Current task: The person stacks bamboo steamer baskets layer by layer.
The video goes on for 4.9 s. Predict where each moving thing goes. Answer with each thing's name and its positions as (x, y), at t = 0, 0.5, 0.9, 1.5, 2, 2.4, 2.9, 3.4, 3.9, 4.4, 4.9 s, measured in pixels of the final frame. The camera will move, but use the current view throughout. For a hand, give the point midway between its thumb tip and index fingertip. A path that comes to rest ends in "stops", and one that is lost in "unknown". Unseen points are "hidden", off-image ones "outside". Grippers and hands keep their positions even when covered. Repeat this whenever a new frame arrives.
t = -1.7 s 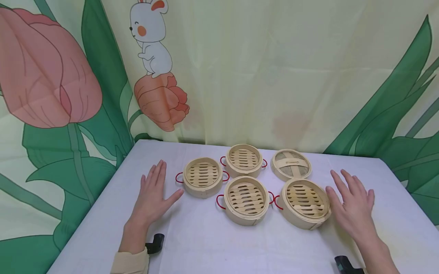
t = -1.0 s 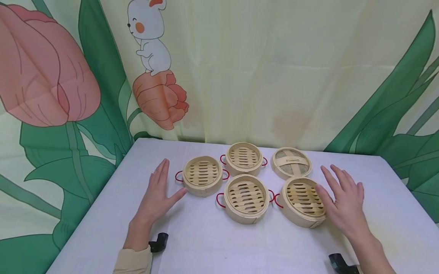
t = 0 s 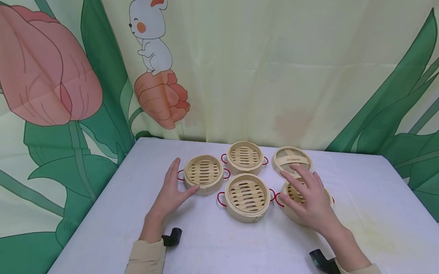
bamboo steamer basket with red handles: (247, 197) (247, 197) (247, 197) (247, 197) (247, 197) (246, 196) (245, 196) (245, 196) (245, 197) (247, 194) (247, 182)
right hand: (282, 185) (269, 197) (260, 206) (256, 211) (256, 213) (256, 214) (255, 217) (256, 218) (255, 216) (257, 214) (257, 202)

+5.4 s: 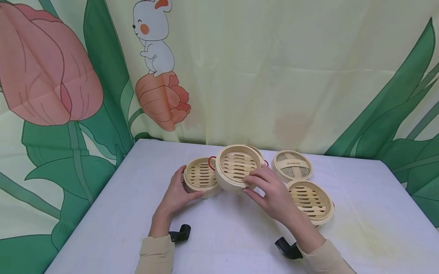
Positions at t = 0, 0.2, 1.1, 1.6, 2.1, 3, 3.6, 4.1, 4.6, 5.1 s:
bamboo steamer basket with red handles: (239, 167) (234, 164) (211, 163) (204, 165) stops
right hand: (245, 187) (240, 183) (216, 180) (209, 179) (207, 181) (210, 179) (256, 181) (270, 180) (260, 170) (253, 168)

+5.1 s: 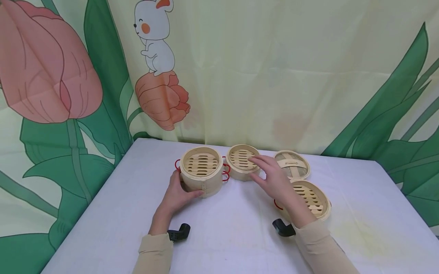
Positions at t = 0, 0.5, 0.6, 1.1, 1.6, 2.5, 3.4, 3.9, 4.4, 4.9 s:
bamboo steamer basket with red handles: (244, 162) (244, 162) (243, 162) (243, 162) (243, 162) (244, 154) (243, 138) (234, 137) (219, 139) (208, 143)
right hand: (251, 167) (247, 170) (247, 172) (248, 174) (248, 174) (249, 163) (246, 151) (238, 150) (223, 153) (213, 158)

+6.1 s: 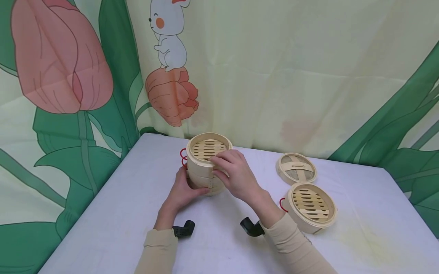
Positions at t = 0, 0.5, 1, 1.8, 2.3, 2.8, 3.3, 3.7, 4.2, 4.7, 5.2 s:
right hand: (213, 167) (211, 165) (215, 163) (234, 166) (248, 174) (256, 180) (267, 186) (277, 192) (288, 197) (297, 204) (311, 212)

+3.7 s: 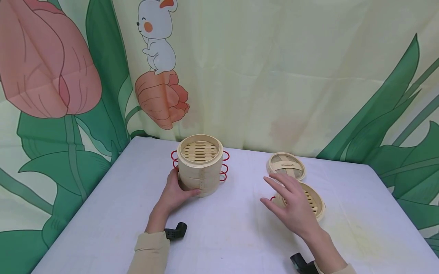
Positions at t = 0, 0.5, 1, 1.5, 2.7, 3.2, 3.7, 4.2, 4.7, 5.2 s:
bamboo steamer basket with red handles: (305, 203) (305, 203) (305, 203) (305, 203) (305, 203) (300, 203) (299, 204) (298, 203) (299, 203) (297, 197)
right hand: (266, 190) (276, 195) (286, 202) (300, 209) (312, 222) (312, 225) (311, 225) (310, 224) (307, 221) (308, 218)

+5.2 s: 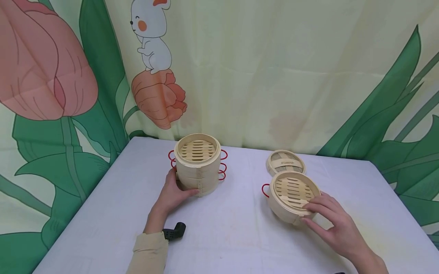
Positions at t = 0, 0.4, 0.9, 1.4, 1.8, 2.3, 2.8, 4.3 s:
bamboo steamer basket with red handles: (294, 196) (292, 190) (284, 178) (271, 161) (255, 151) (238, 140) (218, 136) (197, 142)
right hand: (307, 217) (305, 210) (297, 196) (283, 178) (266, 169) (247, 155) (227, 149) (203, 153)

